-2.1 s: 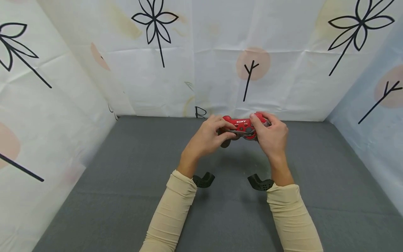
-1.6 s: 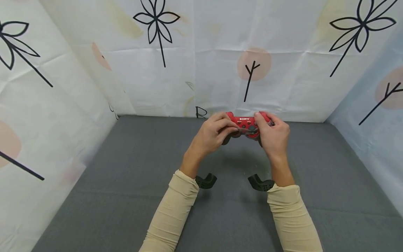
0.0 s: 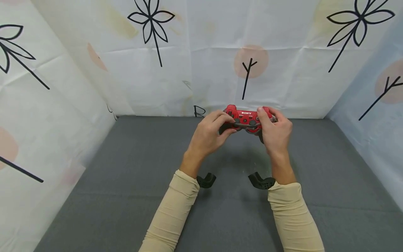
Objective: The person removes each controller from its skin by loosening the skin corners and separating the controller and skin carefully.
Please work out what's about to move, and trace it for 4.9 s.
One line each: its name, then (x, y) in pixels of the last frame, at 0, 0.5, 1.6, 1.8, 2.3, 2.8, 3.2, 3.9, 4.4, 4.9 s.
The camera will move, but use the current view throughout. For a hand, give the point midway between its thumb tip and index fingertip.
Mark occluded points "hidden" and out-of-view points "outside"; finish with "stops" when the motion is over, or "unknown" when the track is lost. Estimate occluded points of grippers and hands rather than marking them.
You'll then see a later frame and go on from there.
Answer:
red game controller: (246, 120) (246, 118) (254, 119) (255, 119) (254, 121) (255, 121) (256, 121) (261, 117) (264, 116) (261, 119)
translucent gray controller skin: (246, 126) (245, 125) (251, 127) (252, 127) (251, 128) (252, 129) (253, 129) (257, 124) (259, 123) (257, 126)
right hand: (262, 107) (261, 106) (269, 107) (270, 107) (268, 109) (268, 111) (269, 109) (274, 107) (277, 107) (269, 110)

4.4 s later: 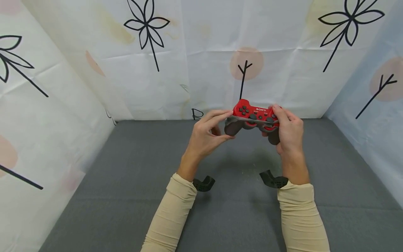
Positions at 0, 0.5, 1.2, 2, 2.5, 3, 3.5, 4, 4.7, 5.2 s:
red game controller: (259, 117) (256, 120) (251, 121) (250, 119) (246, 116) (239, 115) (229, 114) (237, 114) (224, 126) (214, 123)
translucent gray controller skin: (254, 124) (252, 127) (249, 129) (249, 128) (244, 125) (236, 124) (228, 126) (239, 128) (233, 140) (226, 136)
left hand: (233, 126) (229, 133) (226, 138) (224, 139) (219, 135) (211, 129) (215, 129) (221, 130) (213, 115) (204, 112)
right hand: (272, 108) (264, 110) (261, 112) (262, 112) (260, 112) (254, 112) (245, 113) (253, 110) (237, 116) (231, 118)

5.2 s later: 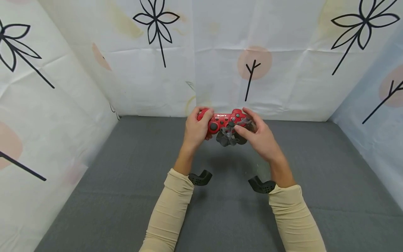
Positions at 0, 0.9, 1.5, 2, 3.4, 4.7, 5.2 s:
red game controller: (222, 122) (213, 121) (207, 117) (204, 118) (207, 118) (206, 110) (209, 121)
translucent gray controller skin: (233, 135) (227, 134) (225, 129) (222, 130) (227, 134) (230, 138) (236, 134)
left hand: (212, 110) (206, 110) (201, 107) (198, 109) (201, 110) (196, 105) (201, 113)
right hand: (239, 118) (237, 130) (232, 124) (229, 128) (235, 133) (239, 133) (244, 135)

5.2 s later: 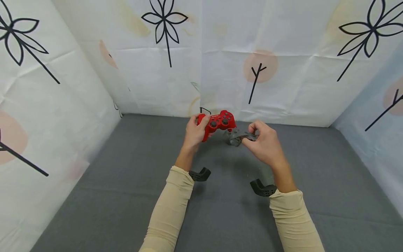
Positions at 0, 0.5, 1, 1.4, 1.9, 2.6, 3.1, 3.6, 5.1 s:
red game controller: (217, 122) (229, 133) (230, 137) (227, 138) (231, 141) stops
translucent gray controller skin: (241, 137) (245, 132) (245, 133) (243, 135) (246, 131) (243, 132) (243, 135) (240, 129) (237, 122)
left hand: (206, 114) (214, 124) (215, 128) (213, 130) (220, 117) (234, 128) (230, 134) (221, 130) (214, 116)
right hand: (249, 137) (255, 135) (253, 136) (250, 137) (255, 135) (247, 136) (248, 133) (255, 127) (255, 120)

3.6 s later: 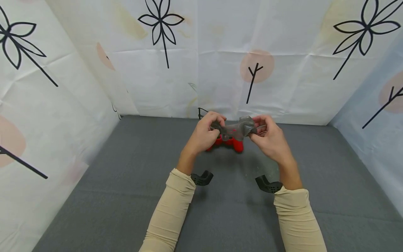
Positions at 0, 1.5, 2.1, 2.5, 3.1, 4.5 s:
left hand: (218, 130) (211, 116) (215, 115) (214, 116) (217, 122) (220, 123)
right hand: (252, 127) (252, 119) (255, 121) (256, 122) (256, 122) (259, 120)

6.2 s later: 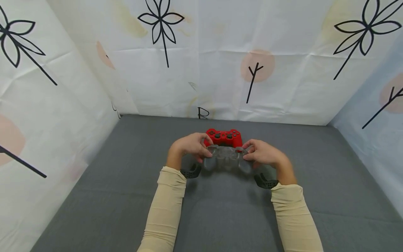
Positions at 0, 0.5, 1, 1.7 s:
translucent gray controller skin: (227, 157) (225, 164) (224, 166) (225, 167)
left hand: (211, 152) (210, 158) (209, 159) (205, 131)
right hand: (242, 154) (239, 159) (239, 161) (243, 151)

